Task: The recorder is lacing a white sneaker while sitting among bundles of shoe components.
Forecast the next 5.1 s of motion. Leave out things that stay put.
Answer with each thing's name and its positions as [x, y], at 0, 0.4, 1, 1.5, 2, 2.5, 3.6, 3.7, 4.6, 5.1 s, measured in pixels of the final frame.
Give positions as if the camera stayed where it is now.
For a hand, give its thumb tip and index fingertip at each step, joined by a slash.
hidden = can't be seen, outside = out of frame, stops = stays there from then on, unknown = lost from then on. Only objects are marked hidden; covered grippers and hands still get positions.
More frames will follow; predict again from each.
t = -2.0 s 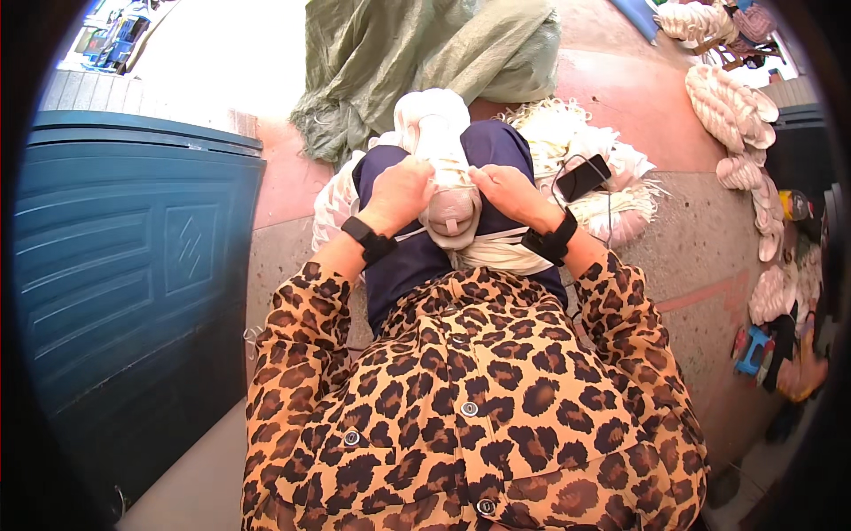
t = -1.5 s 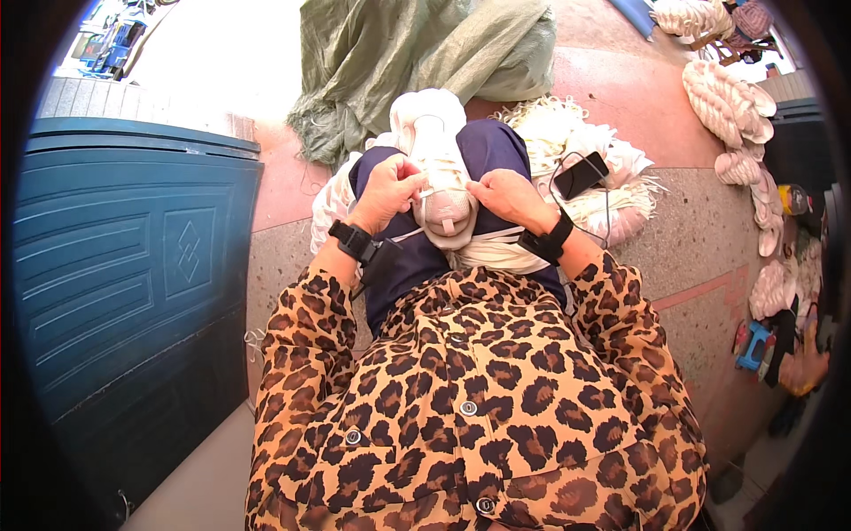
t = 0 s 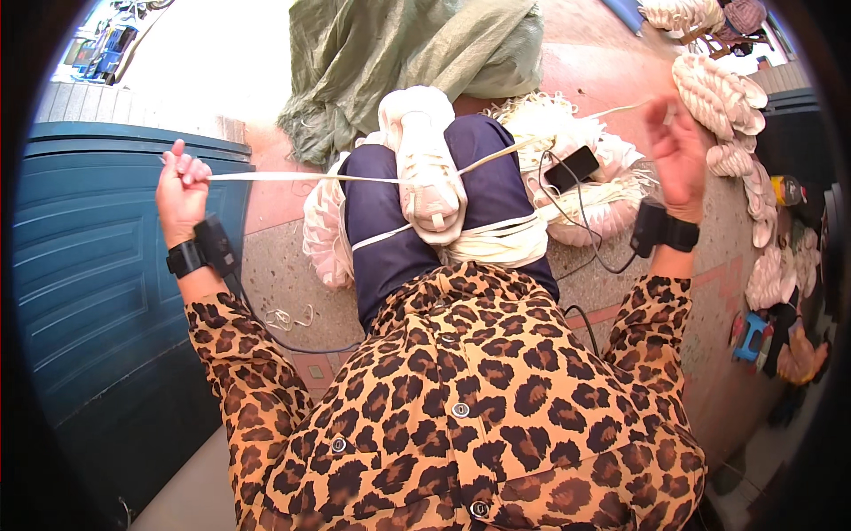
white sneaker upper: [431, 183] [431, 183] [432, 186] [431, 183] [432, 182] [430, 156] [436, 183] [434, 183] [431, 175] [435, 183]
flat white shoelace: [427, 174] [431, 178] [430, 175] [430, 171] [431, 171] [458, 168] [450, 173] [444, 175] [419, 176] [421, 175]
left hand: [172, 147]/[185, 143] [397, 196]/[404, 198] [396, 198]/[397, 203] [404, 191]/[399, 198] [415, 202]/[403, 195] [447, 185]/[442, 179] [412, 169]/[414, 163] [407, 177]/[409, 170] [380, 180]/[378, 181] [407, 189]/[403, 190]
right hand: [677, 119]/[663, 99] [480, 191]/[482, 192] [466, 180]/[468, 182] [464, 172]/[468, 172] [463, 181]/[470, 180] [464, 180]/[467, 180] [638, 47]/[619, 31] [562, 65]/[544, 72] [423, 204]/[424, 201] [491, 117]/[465, 119]

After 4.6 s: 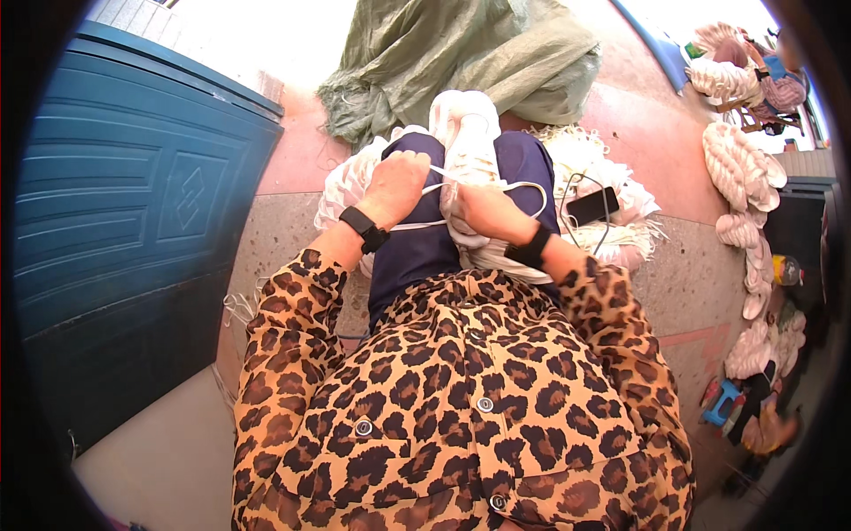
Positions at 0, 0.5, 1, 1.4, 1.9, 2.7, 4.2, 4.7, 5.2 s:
white sneaker upper: [472, 179] [474, 188] [475, 188] [475, 188] [470, 191] [471, 187] [458, 191] stops
flat white shoelace: [459, 178] [478, 175] [480, 177] [468, 180] [466, 180] [468, 182] [478, 188] stops
left hand: [421, 173]/[419, 173] [449, 186]/[442, 187] [340, 76]/[363, 79] [441, 196]/[438, 203] [430, 200]/[428, 201] [450, 202]/[433, 203] [406, 148]/[401, 148] [335, 207]/[334, 210] [382, 212]/[373, 207]
right hand: [459, 204]/[460, 203] [599, 138]/[575, 133] [617, 107]/[612, 112] [515, 199]/[513, 203] [501, 198]/[502, 200] [497, 200]/[503, 199] [510, 147]/[511, 133] [544, 183]/[543, 170] [531, 214]/[528, 207]

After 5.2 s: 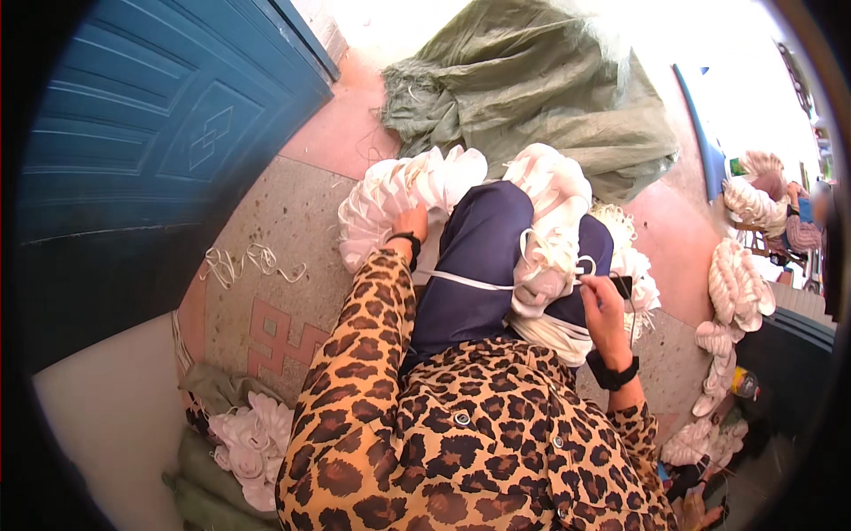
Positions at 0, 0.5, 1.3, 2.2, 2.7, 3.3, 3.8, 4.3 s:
white sneaker upper: hidden [435, 164] [558, 263] [554, 254] [548, 243] [546, 241] [555, 247] [556, 248]
left hand: [426, 222]/[418, 213] [407, 150]/[390, 103] [471, 256]/[466, 242] [519, 252]/[506, 246] [523, 246]/[513, 235] [529, 281]/[532, 273] [527, 281]/[531, 278] [597, 299]/[591, 296]
right hand: [587, 288]/[587, 282] [432, 239]/[443, 200] [576, 275]/[559, 248] [558, 273]/[568, 263] [550, 259]/[557, 254] [547, 270]/[547, 270] [569, 297]/[570, 289] [623, 299]/[623, 292]

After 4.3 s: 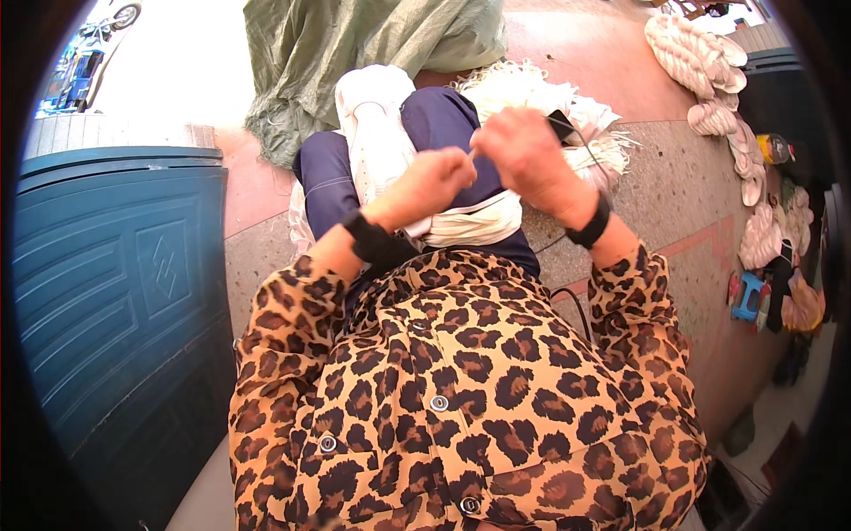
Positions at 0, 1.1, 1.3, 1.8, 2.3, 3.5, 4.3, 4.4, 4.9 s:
white sneaker upper: [383, 162] [402, 171] [403, 173] [404, 176] [405, 175] [417, 169] [414, 179] stops
flat white shoelace: [472, 154] [398, 135] [395, 137] [392, 141] [386, 140] [342, 134] [407, 134] stops
left hand: [472, 172]/[469, 173] [392, 146]/[383, 141] [390, 143]/[382, 141] [386, 142]/[380, 142] [383, 148]/[375, 143] [105, 280]/[109, 278] [396, 133]/[404, 138] [394, 133]/[402, 135] [397, 143]/[395, 144]
right hand: [497, 151]/[488, 145] [408, 133]/[410, 137] [408, 135]/[409, 139] [402, 135]/[404, 139] [395, 133]/[391, 128] [782, 131]/[778, 115] [422, 135]/[428, 138] [421, 135]/[424, 137] [414, 148]/[422, 143]

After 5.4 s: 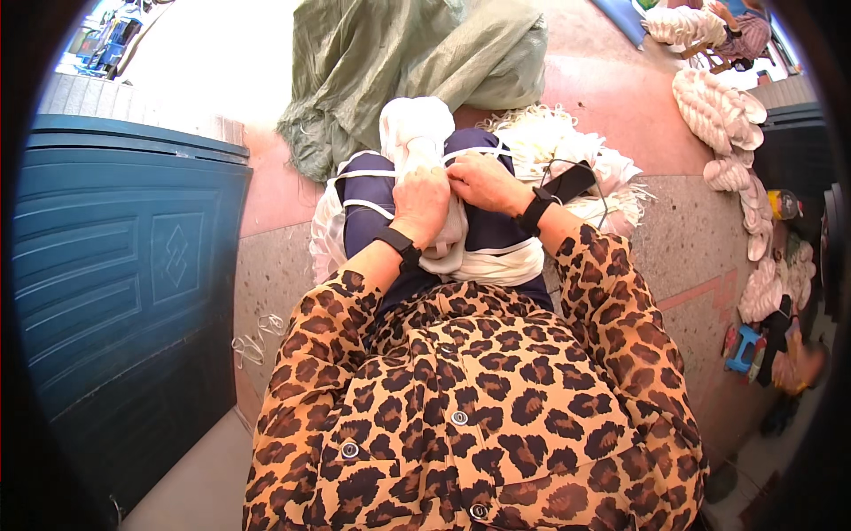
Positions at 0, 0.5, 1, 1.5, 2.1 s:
white sneaker upper: [449, 215] [434, 214] [440, 208] [441, 208] [434, 207]
flat white shoelace: [445, 163] [413, 177] [414, 168] [425, 169] [425, 179]
left hand: [441, 179]/[433, 183] [392, 191]/[400, 189] [403, 175]/[400, 178] [420, 193]/[408, 184] [418, 199]/[415, 188]
right hand: [453, 185]/[452, 179] [422, 199]/[426, 194] [419, 166]/[432, 165] [430, 175]/[435, 182] [438, 201]/[440, 200]

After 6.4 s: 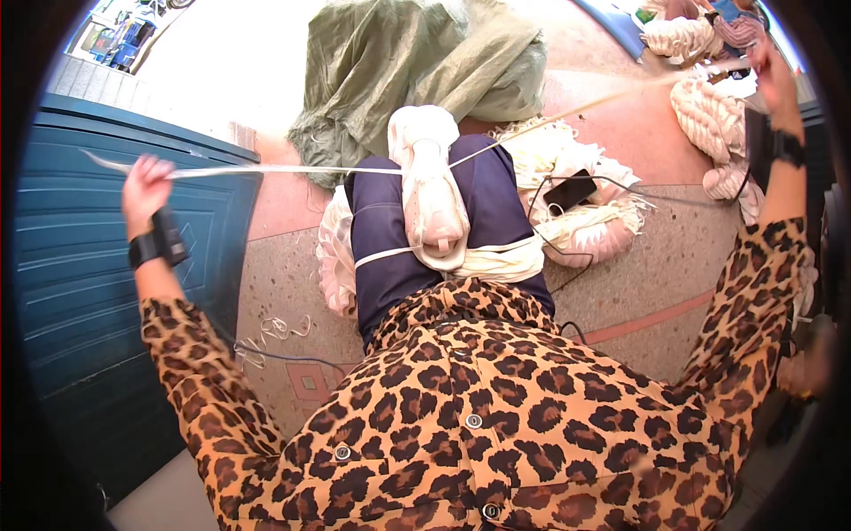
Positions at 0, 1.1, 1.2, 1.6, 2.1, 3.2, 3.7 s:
flat white shoelace: [427, 170] [427, 184] [427, 184] [429, 183] [432, 184] [439, 175] [462, 179]
left hand: [149, 153]/[146, 170] [402, 194]/[397, 200] [402, 192]/[397, 195] [409, 191]/[402, 199] [419, 208]/[404, 202] [428, 160]/[423, 158] [448, 156]/[444, 148]
right hand: [751, 57]/[754, 67] [458, 185]/[454, 183] [459, 187]/[457, 187] [460, 186]/[458, 189] [457, 196]/[467, 191] [455, 193]/[452, 187] unknown

